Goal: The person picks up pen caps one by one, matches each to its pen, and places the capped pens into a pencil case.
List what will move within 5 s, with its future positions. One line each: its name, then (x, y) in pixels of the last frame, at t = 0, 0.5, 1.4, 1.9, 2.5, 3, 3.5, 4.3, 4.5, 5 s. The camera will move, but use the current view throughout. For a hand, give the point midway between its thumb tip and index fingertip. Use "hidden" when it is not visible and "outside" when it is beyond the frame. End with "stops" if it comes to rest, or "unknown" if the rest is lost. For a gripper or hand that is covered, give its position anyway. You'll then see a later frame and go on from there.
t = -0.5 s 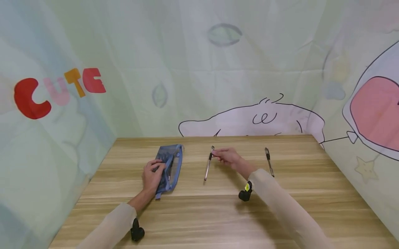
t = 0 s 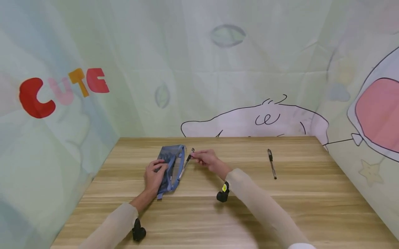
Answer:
clear pen with black cap: (186, 164) (177, 169) stops
clear pen with black cap: (272, 163) (272, 163) (272, 163) (272, 163) (272, 163) (272, 163) (273, 163) (263, 164) (254, 163) (228, 163)
right hand: (185, 154) (174, 158) (169, 167) (205, 153) (255, 146) (266, 151) (261, 156) (252, 155) (244, 154) (221, 153)

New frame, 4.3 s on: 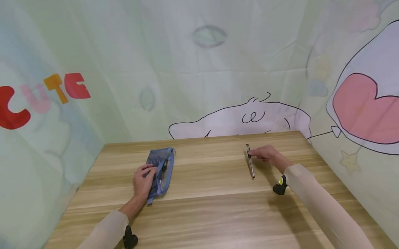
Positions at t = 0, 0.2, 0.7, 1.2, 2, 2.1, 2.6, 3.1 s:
clear pen with black cap: (251, 161) (242, 161) (217, 162) (189, 166) (168, 170) (167, 170) (165, 172) (165, 172)
right hand: (241, 153) (233, 153) (210, 153) (184, 156) (165, 161) (165, 162) (161, 166) (161, 167)

